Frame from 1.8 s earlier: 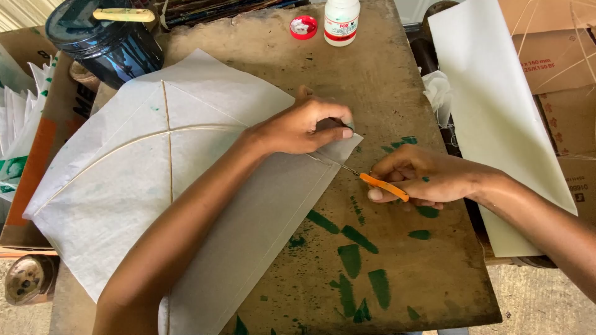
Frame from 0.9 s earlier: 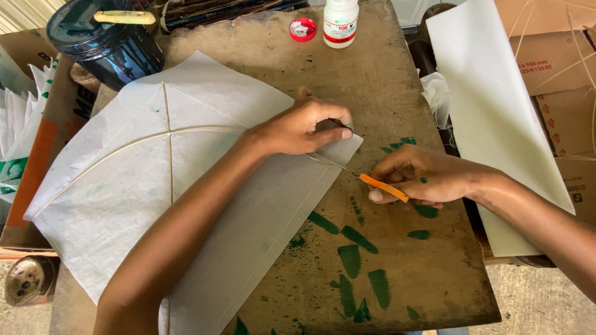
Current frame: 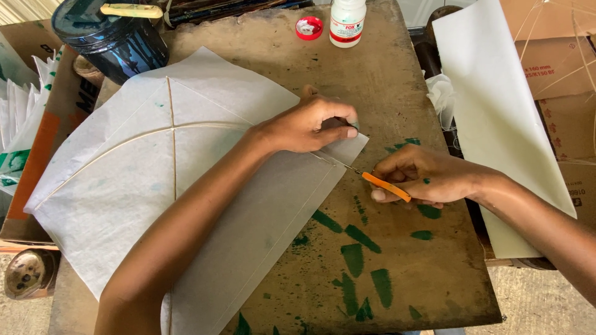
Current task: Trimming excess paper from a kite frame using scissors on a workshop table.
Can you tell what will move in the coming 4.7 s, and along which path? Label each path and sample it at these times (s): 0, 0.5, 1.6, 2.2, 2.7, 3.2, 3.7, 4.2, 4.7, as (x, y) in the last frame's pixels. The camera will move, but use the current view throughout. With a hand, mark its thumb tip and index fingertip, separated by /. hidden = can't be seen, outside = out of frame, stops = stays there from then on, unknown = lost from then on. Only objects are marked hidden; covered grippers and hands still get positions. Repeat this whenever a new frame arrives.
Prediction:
orange-handled scissors: (367, 177) (366, 175) (360, 169) (357, 169) (359, 169) (353, 166) stops
white paper kite with bamboo frame: (185, 188) (185, 188) (184, 192) (184, 193) (185, 194) (184, 194) (184, 195) (187, 200) (183, 193)
left hand: (355, 133)/(349, 137) (355, 135)/(348, 138) (355, 132)/(353, 135) (355, 133)/(352, 136) (356, 133)/(350, 135) (356, 133)/(351, 135) (351, 123)/(365, 116) (321, 102)/(323, 106) (324, 120)/(318, 119)
right hand: (375, 195)/(371, 199) (375, 193)/(368, 197) (370, 187)/(362, 188) (366, 185)/(359, 187) (368, 186)/(360, 186) (361, 182)/(358, 187) (359, 184)/(356, 187) (354, 189)/(374, 196) (353, 188)/(370, 196)

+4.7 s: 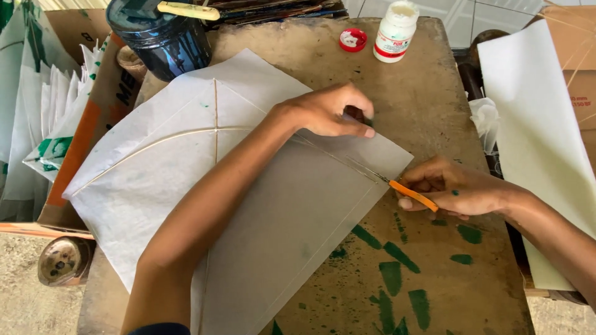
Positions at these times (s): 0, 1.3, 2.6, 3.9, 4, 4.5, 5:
orange-handled scissors: (395, 185) (393, 182) (385, 177) (376, 171) (376, 171) (371, 167) (367, 166)
right hand: (397, 205)/(413, 214) (395, 203)/(413, 213) (388, 198)/(412, 206) (379, 190)/(397, 199) (378, 189)/(401, 197) (375, 186)/(399, 191) (371, 186)/(391, 193)

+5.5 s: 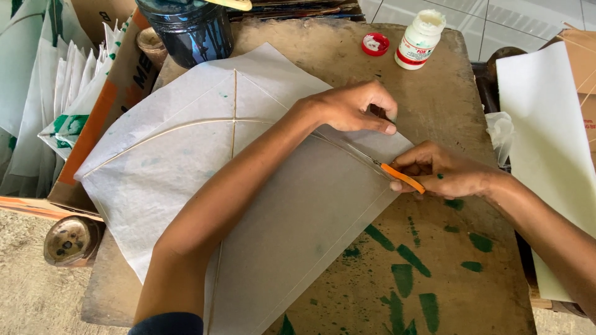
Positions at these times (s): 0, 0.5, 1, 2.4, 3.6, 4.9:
orange-handled scissors: (386, 167) (380, 164) (382, 166) (372, 159) (366, 155) (359, 150)
left hand: (394, 131)/(380, 131) (397, 129)/(394, 131) (383, 102)/(346, 91) (382, 108)/(348, 96) (383, 108)/(348, 96) (381, 109)/(350, 108)
right hand: (387, 186)/(417, 193) (388, 182)/(382, 183) (383, 185)/(413, 188) (374, 177)/(391, 184) (368, 173)/(391, 178) (362, 165)/(366, 172)

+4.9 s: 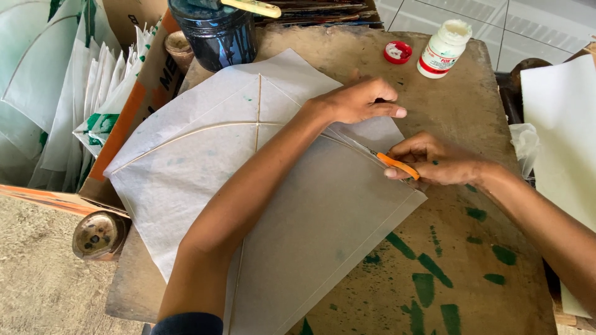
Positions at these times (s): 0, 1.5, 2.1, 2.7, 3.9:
orange-handled scissors: (382, 157) (373, 152) (370, 148) (367, 146) (381, 161)
left hand: (405, 117)/(374, 115) (408, 116)/(375, 114) (408, 115)/(376, 115) (407, 112)/(378, 112) (348, 100)/(342, 102)
right hand: (385, 172)/(388, 179) (377, 169)/(377, 173) (372, 163)/(371, 166) (370, 163)/(368, 165) (383, 179)/(383, 168)

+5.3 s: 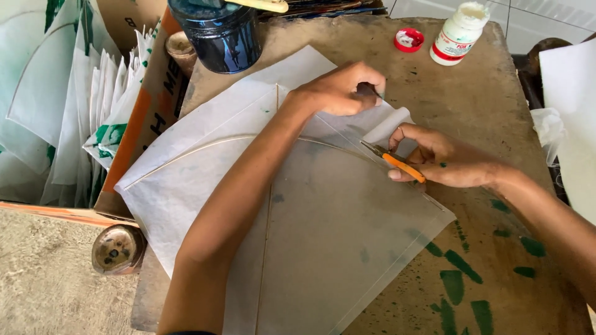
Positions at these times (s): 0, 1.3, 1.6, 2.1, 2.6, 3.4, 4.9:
orange-handled scissors: (387, 157) (383, 153) (381, 151) (378, 149) (375, 146) (371, 144) (364, 138)
left hand: (377, 101)/(371, 107) (376, 97)/(371, 106) (377, 95)/(372, 105) (378, 97)/(370, 105) (378, 96)/(372, 103) (379, 95)/(371, 104) (334, 67)/(340, 75)
right hand: (390, 178)/(394, 160) (386, 171)/(399, 164) (384, 168)/(398, 160) (381, 166)/(398, 158) (378, 163)/(394, 155) (374, 160)/(390, 150) (368, 154)/(384, 145)

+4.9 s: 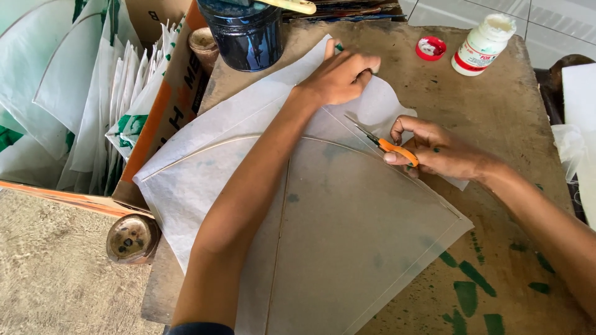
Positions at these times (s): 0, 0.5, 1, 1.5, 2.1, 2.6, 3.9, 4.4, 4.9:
orange-handled scissors: (383, 143) (378, 141) (377, 141) (375, 139) (373, 136) (372, 135) (365, 130) stops
right hand: (386, 160)/(402, 151) (381, 158)/(398, 148) (381, 158)/(398, 148) (378, 156)/(395, 145) (376, 152)/(393, 142) (376, 151)/(394, 141) (367, 143)/(386, 135) stops

